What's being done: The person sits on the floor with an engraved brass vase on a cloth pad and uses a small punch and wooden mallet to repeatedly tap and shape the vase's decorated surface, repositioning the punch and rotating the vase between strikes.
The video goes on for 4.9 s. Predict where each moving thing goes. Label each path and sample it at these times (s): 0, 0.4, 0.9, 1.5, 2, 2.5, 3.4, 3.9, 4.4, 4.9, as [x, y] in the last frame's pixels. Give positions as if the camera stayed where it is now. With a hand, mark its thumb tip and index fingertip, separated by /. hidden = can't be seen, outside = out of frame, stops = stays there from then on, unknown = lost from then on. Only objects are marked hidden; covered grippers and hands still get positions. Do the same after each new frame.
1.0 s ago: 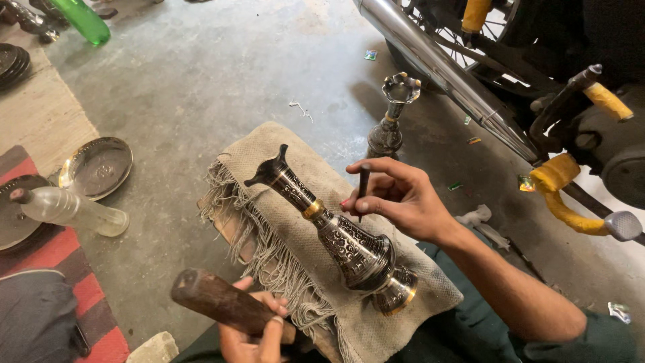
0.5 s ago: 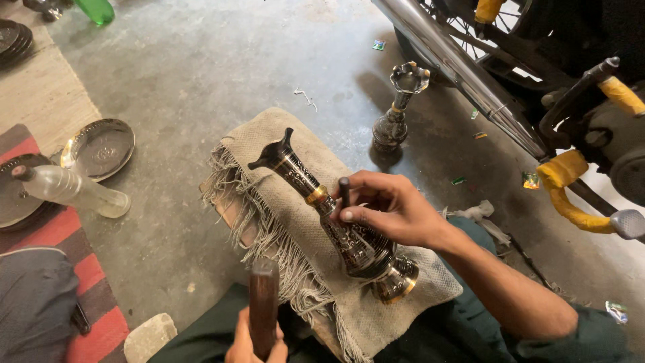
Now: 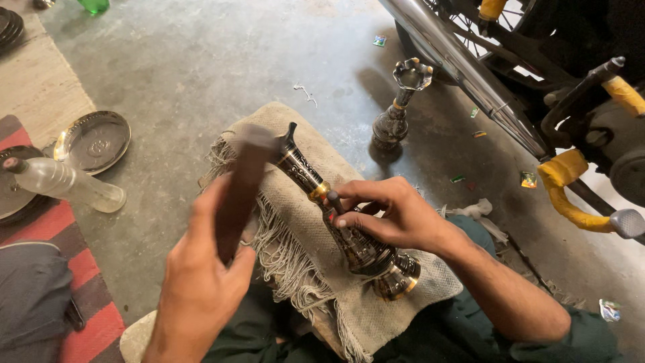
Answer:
small metal punch: [337, 207] [339, 202] [397, 161] [410, 178] [438, 201] [428, 209] [399, 202] [341, 224] stops
wooden mallet stick with red stripe: [242, 194] [265, 200] [254, 273] [309, 334] [309, 334] [309, 334] [309, 334] [309, 334] [270, 270] [304, 233]
left hand: [243, 249]/[224, 182] [238, 232]/[236, 167] [250, 308]/[241, 248] [401, 308]/[415, 280] [433, 289]/[434, 275] [430, 282]/[425, 265] [424, 307]/[425, 301] [287, 336]/[281, 323] [277, 305]/[256, 266] [276, 270]/[264, 208]
right hand: [340, 223]/[329, 196] [341, 220]/[326, 190] [394, 167]/[389, 152] [409, 182]/[407, 165] [437, 205]/[435, 189] [425, 215]/[425, 193] [397, 212]/[395, 200] [352, 243]/[331, 221] [353, 244]/[335, 218] [353, 242]/[338, 222]

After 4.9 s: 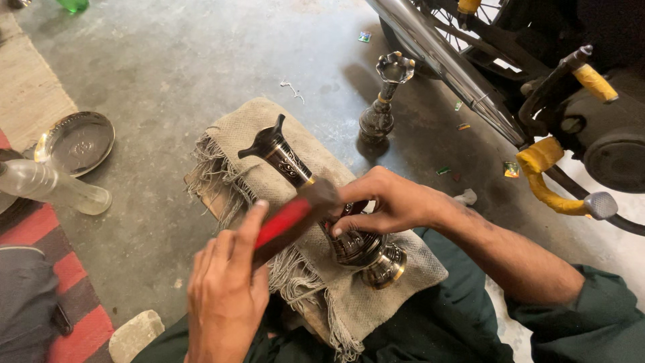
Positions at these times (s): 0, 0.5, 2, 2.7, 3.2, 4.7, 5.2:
small metal punch: [332, 217] [326, 217] [327, 211] [336, 198] [329, 207] [350, 186] [339, 199]
wooden mallet stick with red stripe: [287, 224] [274, 214] [269, 206] [222, 236] [243, 194] [227, 252] [251, 231]
left hand: [263, 264]/[249, 202] [251, 250]/[239, 194] [249, 238]/[235, 180] [258, 257]/[245, 230] [254, 237]/[232, 191] [273, 263]/[253, 232] [262, 267]/[240, 221]
right hand: [339, 233]/[323, 214] [339, 232]/[325, 214] [337, 228]/[319, 205] [336, 216]/[322, 194] [335, 226]/[321, 204] [352, 202]/[341, 185] [339, 212]/[334, 185]

